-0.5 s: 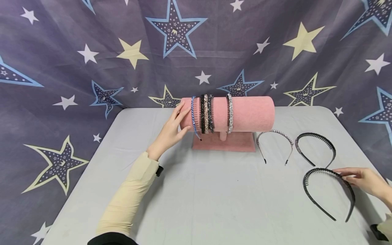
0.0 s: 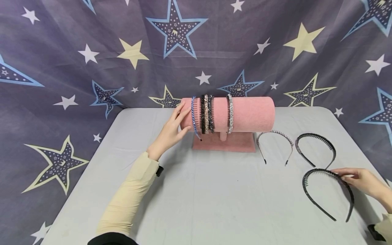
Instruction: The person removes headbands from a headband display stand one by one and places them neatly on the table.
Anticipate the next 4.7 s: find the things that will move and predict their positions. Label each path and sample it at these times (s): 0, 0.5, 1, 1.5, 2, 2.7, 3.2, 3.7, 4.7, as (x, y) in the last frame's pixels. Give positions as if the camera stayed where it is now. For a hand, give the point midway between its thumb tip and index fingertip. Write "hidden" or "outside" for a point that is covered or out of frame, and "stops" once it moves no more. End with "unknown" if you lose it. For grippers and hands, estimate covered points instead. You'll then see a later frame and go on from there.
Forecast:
right hand: (331, 176) (323, 165) (297, 152) (272, 140) (248, 130) (231, 124) (227, 122) (224, 121) (229, 121)

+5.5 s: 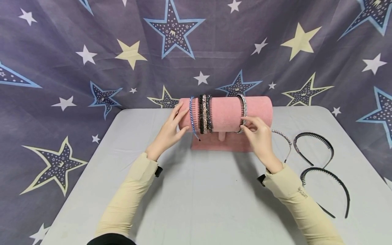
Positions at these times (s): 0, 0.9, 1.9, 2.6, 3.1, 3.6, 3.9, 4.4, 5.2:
silver rhinestone headband: (244, 111) (258, 110) (272, 108) (283, 108) (291, 108) (296, 110) (296, 113) (293, 120) (286, 138)
right hand: (237, 122) (250, 122) (264, 121) (276, 119) (288, 118) (296, 120) (298, 123) (301, 130) (296, 147)

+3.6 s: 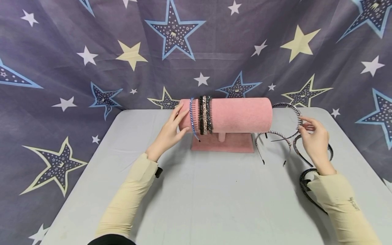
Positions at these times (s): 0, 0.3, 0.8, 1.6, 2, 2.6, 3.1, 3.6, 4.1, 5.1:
silver rhinestone headband: (296, 112) (295, 114) (293, 121) (286, 139) (283, 148) (282, 157) (281, 162) (280, 164) stops
right hand: (296, 122) (297, 124) (301, 131) (296, 148) (294, 156) (293, 166) (291, 170) (293, 170) (292, 172) (291, 167)

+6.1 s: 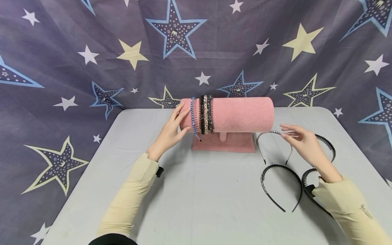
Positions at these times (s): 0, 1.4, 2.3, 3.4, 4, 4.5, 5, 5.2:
blue beaded headband: (192, 115) (192, 115) (192, 115) (193, 114) (192, 113) (187, 111) (184, 111) (181, 111)
left hand: (186, 118) (186, 118) (183, 116) (190, 121) (188, 121) (182, 122) (178, 123) (175, 122)
right hand: (277, 130) (262, 106) stops

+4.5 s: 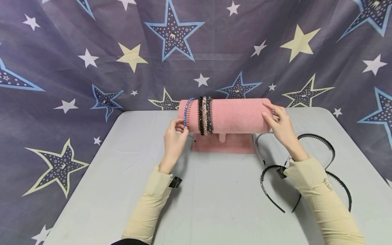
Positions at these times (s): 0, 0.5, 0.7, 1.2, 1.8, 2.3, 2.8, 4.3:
blue beaded headband: (186, 113) (183, 112) (180, 112) (173, 111) (162, 110) (161, 113) (164, 122) (198, 144)
left hand: (181, 124) (177, 124) (174, 124) (167, 123) (156, 125) (148, 131) (147, 140) (176, 155)

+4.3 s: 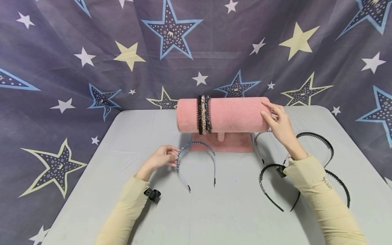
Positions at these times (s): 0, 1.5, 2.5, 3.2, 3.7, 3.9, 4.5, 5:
blue beaded headband: (197, 143) (232, 152) (233, 155) stops
left hand: (175, 154) (211, 161) (213, 162) (212, 163) (210, 154) (209, 150) (202, 138) (195, 127)

